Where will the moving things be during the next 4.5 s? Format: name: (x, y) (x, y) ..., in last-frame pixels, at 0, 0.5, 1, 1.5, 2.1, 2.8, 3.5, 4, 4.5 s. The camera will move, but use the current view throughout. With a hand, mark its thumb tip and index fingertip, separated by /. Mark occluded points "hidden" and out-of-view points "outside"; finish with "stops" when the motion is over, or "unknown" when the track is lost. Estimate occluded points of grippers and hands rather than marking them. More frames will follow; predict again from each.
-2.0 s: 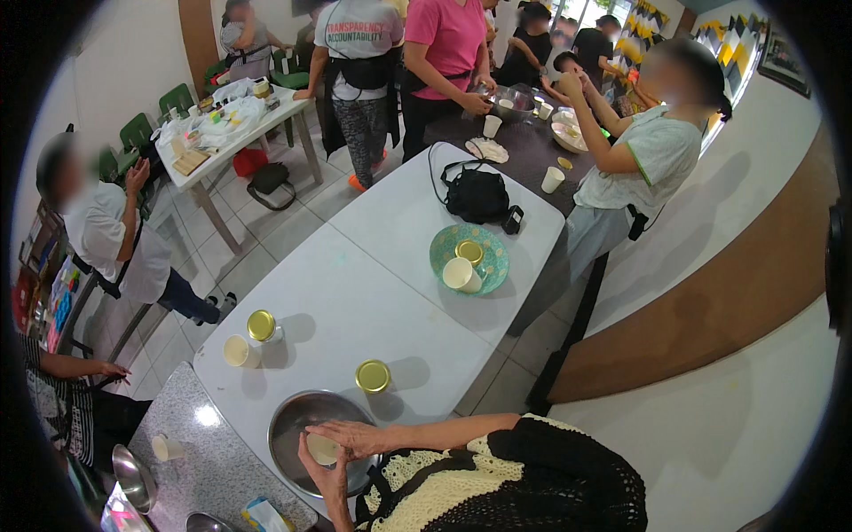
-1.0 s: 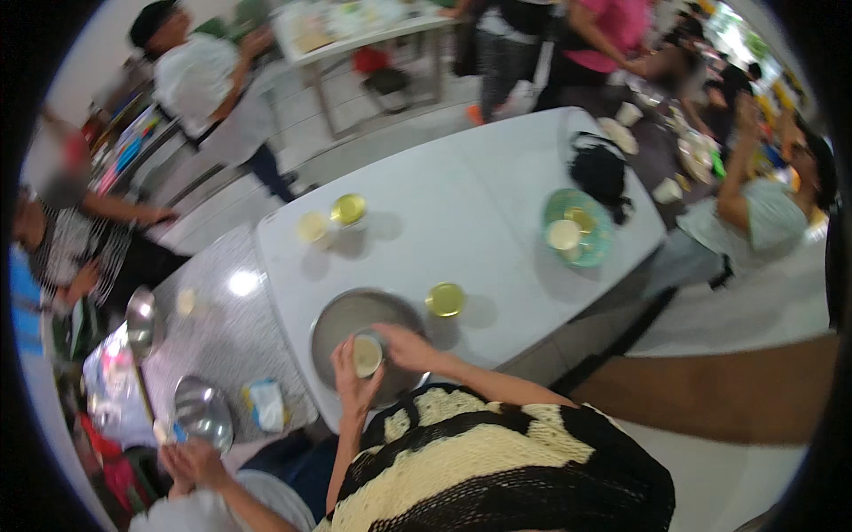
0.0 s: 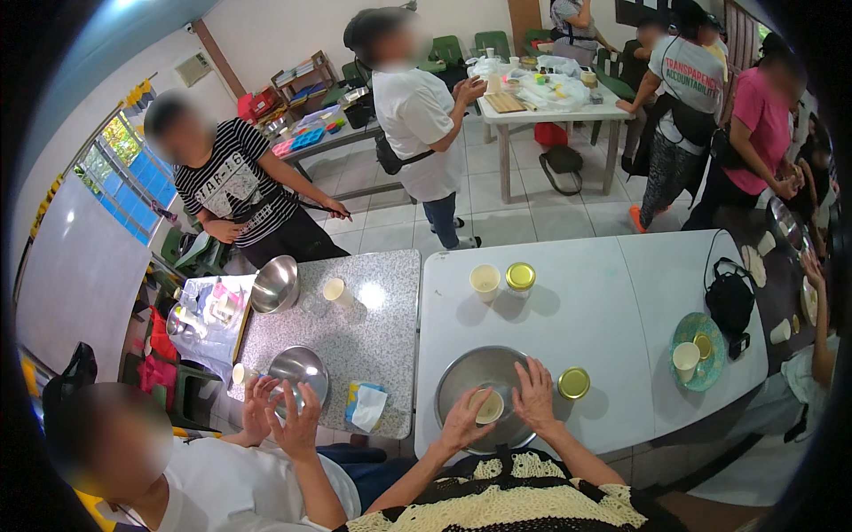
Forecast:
left hand: (492, 422)/(489, 387) (495, 419)/(486, 385) (496, 422)/(490, 388) (495, 421)/(488, 387) (500, 432)/(502, 397) (496, 418)/(485, 385) (496, 420)/(485, 384) (495, 414)/(484, 380) (495, 408)/(484, 370)
right hand: (515, 391)/(518, 365) (512, 395)/(511, 372) (511, 396)/(510, 378) (513, 395)/(511, 380) (511, 396)/(510, 382) (513, 394)/(511, 382) (516, 392)/(512, 379) (516, 390)/(513, 376) (516, 384)/(513, 369)

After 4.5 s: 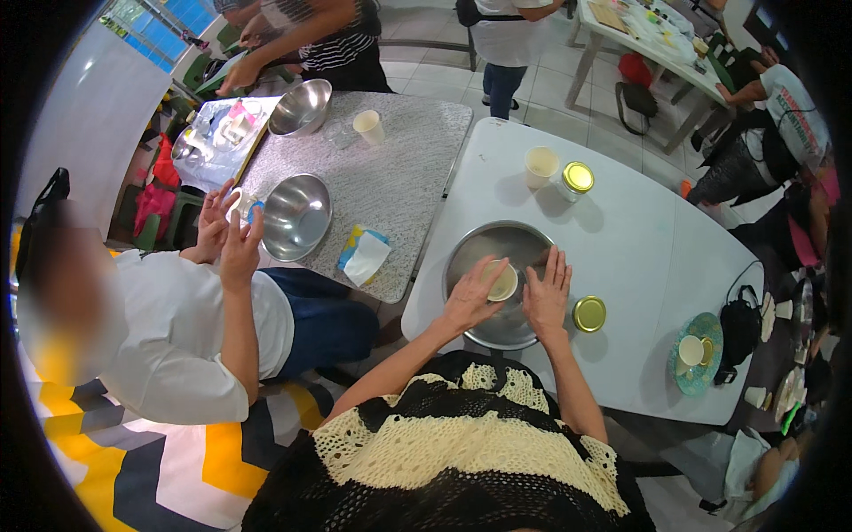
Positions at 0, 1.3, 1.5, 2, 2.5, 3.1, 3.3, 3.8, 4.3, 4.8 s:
white paper cup: (501, 281) (503, 285) (503, 283) (502, 283) (503, 283) (499, 297) (499, 301) (500, 301) (507, 306) (525, 291)
left hand: (500, 304)/(505, 259) (504, 309)/(514, 267) (503, 306)/(516, 266) (503, 307)/(513, 266) (505, 307)/(513, 266) (500, 320)/(511, 280) (500, 324)/(511, 285) (499, 325)/(513, 285) (500, 330)/(523, 291) (519, 318)/(541, 276)
right hand: (528, 287)/(531, 270) (498, 313)/(511, 281) (497, 312)/(510, 279) (496, 311)/(509, 278) (496, 312)/(507, 279) (494, 324)/(505, 291) (492, 328)/(505, 296) (503, 330)/(508, 306) (521, 257)/(524, 242) (523, 250)/(522, 236)

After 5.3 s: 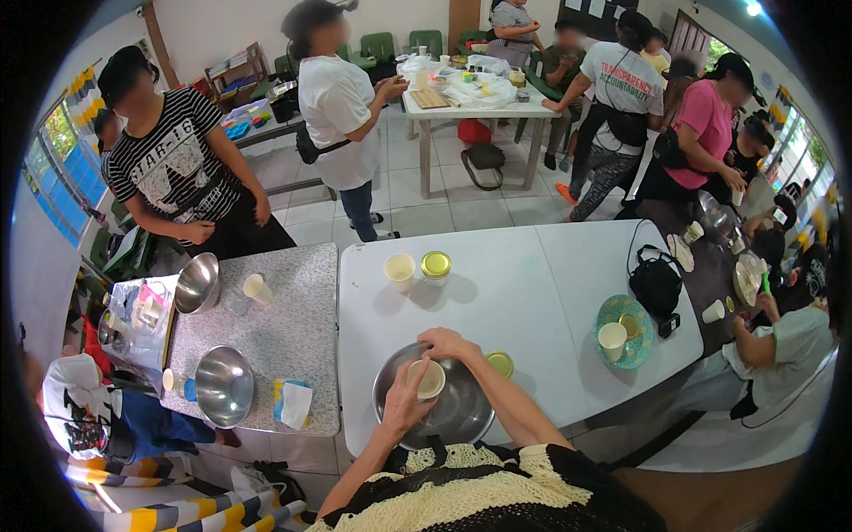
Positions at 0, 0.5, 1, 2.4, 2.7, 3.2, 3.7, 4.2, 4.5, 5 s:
white paper cup: (427, 379) (422, 376) (420, 383) (412, 389) (411, 391) (413, 408) (417, 402) (416, 392) stops
left hand: (434, 401)/(429, 359) (429, 396)/(420, 355) (430, 401)/(419, 363) (399, 380)/(406, 381) unknown
right hand: (422, 359)/(417, 345) (419, 354)/(413, 337) (421, 347)/(421, 335) (420, 384)/(416, 373) (419, 391)/(418, 374) (421, 408)/(420, 389) (425, 400)/(422, 386) (423, 388)/(420, 375) (419, 384)/(416, 370) (415, 392)/(415, 374)

